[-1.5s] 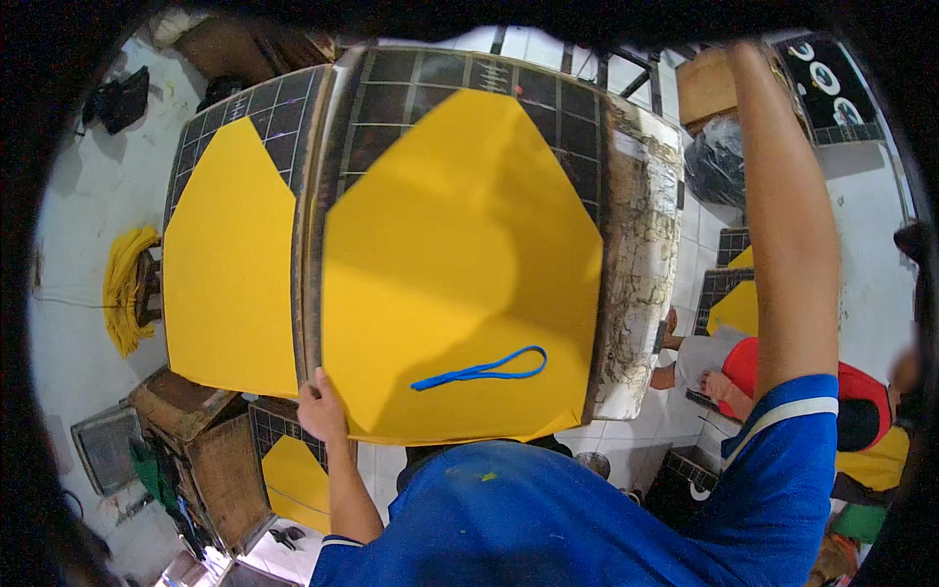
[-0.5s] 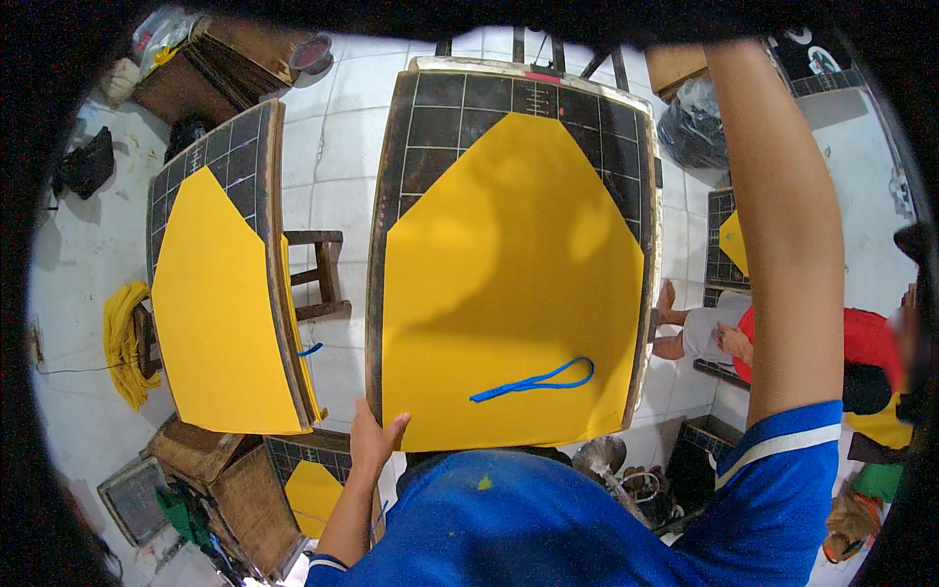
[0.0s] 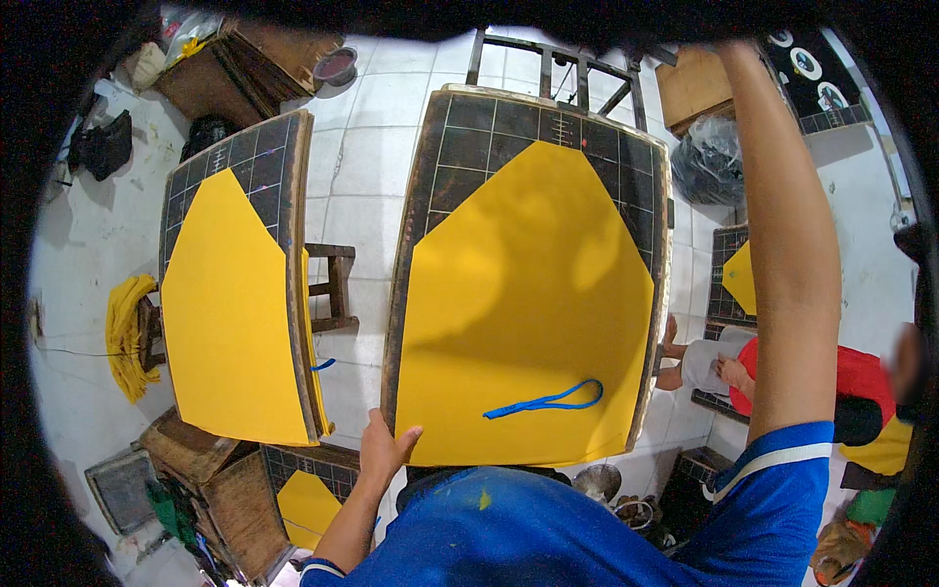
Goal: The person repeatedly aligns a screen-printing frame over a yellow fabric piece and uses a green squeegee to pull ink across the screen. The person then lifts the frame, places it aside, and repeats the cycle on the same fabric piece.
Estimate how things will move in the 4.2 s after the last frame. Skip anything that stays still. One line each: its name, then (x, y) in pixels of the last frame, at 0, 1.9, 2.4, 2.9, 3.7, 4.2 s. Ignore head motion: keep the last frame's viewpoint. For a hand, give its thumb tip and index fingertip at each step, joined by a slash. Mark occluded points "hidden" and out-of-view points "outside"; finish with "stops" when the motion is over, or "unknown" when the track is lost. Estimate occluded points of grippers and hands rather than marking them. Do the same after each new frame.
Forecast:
gridded board with yellow fabric: (531, 286) (541, 261) (541, 260) (524, 277) stops
screen-printing frame: hidden hidden hidden (631, 30) (472, 138) (466, 150)
small squeegee with green ink: hidden hidden hidden hidden (567, 162) (565, 131)
left hand: (418, 430)/(385, 418) (595, 150)/(587, 120) (595, 149)/(588, 120) (553, 111)/(543, 86) (363, 200)/(373, 205) (379, 204)/(379, 212)

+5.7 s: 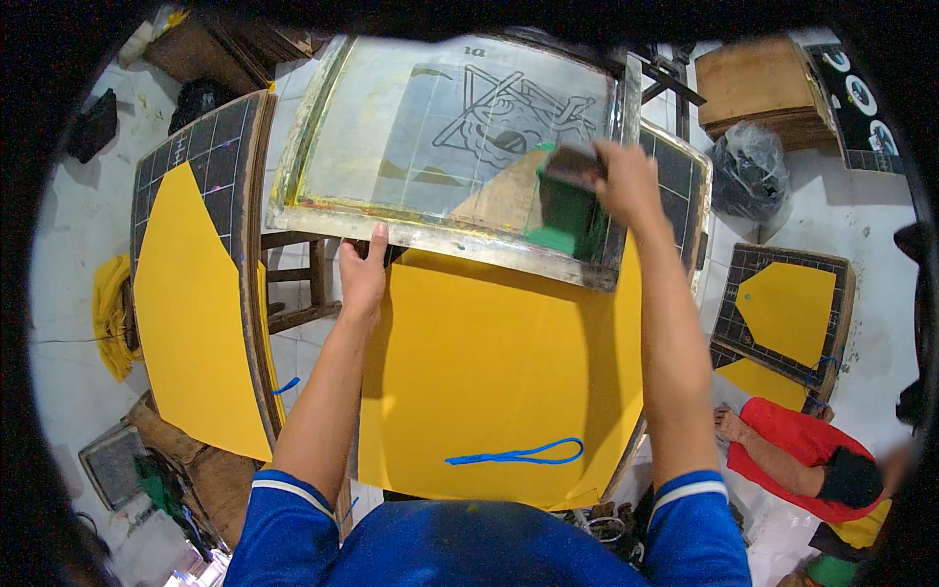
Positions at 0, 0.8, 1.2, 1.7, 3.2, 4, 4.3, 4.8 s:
gridded board with yellow fabric: (194, 291) (194, 291) (194, 291) (194, 291) (197, 307) (343, 312) (365, 301) (504, 325)
screen-printing frame: (458, 150) (458, 150) (457, 150) (456, 147) outside (712, 6) (761, 49) hidden
small squeegee with green ink: (575, 167) (580, 152) (578, 207) (574, 167) hidden hidden hidden hidden
left hand: (381, 224)/(367, 233) (383, 225)/(368, 230) (370, 225)/(362, 227) (367, 226)/(365, 225) (269, 392)/(263, 381) (247, 458)/(263, 473) (253, 466)/(264, 473) (360, 453)/(330, 437)
right hand: (593, 179)/(592, 153) (601, 175)/(595, 155) (596, 222)/(595, 194) (598, 189)/(590, 164) unknown

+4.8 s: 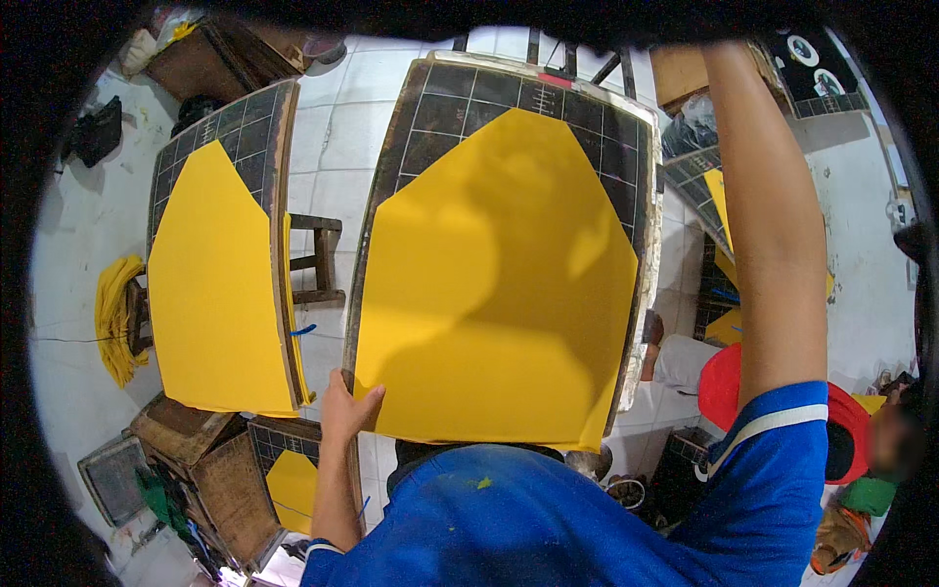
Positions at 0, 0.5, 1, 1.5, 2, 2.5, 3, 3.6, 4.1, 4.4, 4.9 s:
gridded board with yellow fabric: (502, 264) (512, 256) (513, 253) (512, 250) (514, 251) (515, 245) (516, 245) (514, 244) (516, 243) (509, 230) (509, 230)
screen-printing frame: hidden hidden hidden hidden hidden hidden hidden hidden outside outside (454, 110)
left hand: (378, 386)/(346, 376) (389, 395)/(357, 383) (396, 401)/(360, 391) (400, 398)/(363, 387) (402, 396)/(367, 385) (398, 403)/(362, 392) (397, 402)/(361, 391) (399, 400)/(360, 390) (398, 391)/(361, 389) (362, 180)/(336, 161) (366, 167)/(363, 182)
right hand: outside outside outside outside outside outside outside outside outside outside (557, 147)/(556, 132)

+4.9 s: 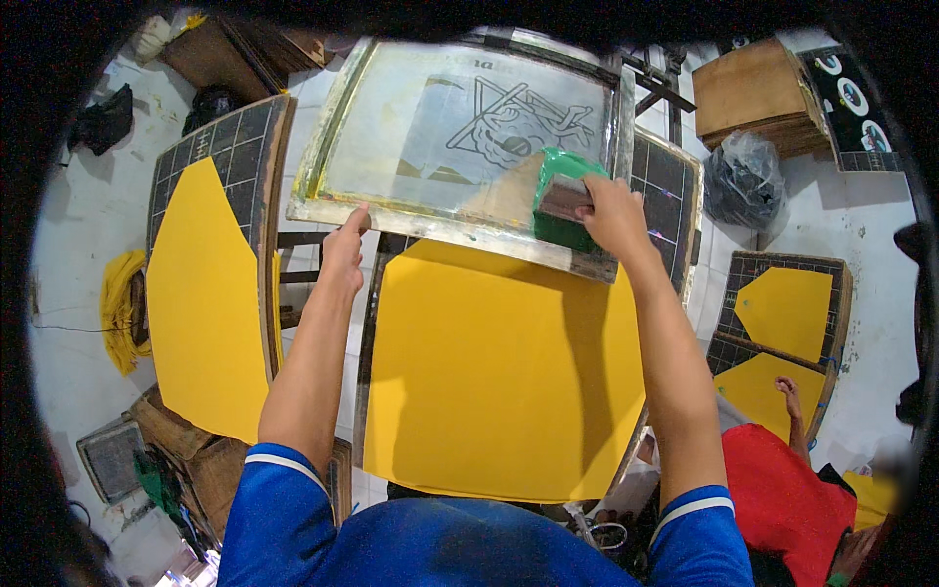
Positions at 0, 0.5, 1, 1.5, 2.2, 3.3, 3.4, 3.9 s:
gridded board with yellow fabric: (208, 285) (208, 285) (208, 285) (208, 285) (208, 285) (221, 296) (218, 296) (309, 317)
screen-printing frame: (469, 144) (468, 153) (469, 152) (470, 146) (469, 144) outside outside (665, 14)
small squeegee with green ink: (569, 198) (583, 151) (566, 221) (562, 233) (567, 200) hidden hidden hidden
left hand: (364, 208)/(362, 221) (383, 219)/(383, 237) (388, 224)/(381, 239) (387, 219)/(385, 230) (384, 221)/(382, 226) (280, 359)/(268, 336) (278, 361)/(275, 342) (440, 367)/(436, 346)
right hand: (585, 207)/(586, 188) (591, 164)/(590, 145) (588, 226)/(584, 207) (585, 238)/(581, 226) (591, 221)/(585, 199) unknown

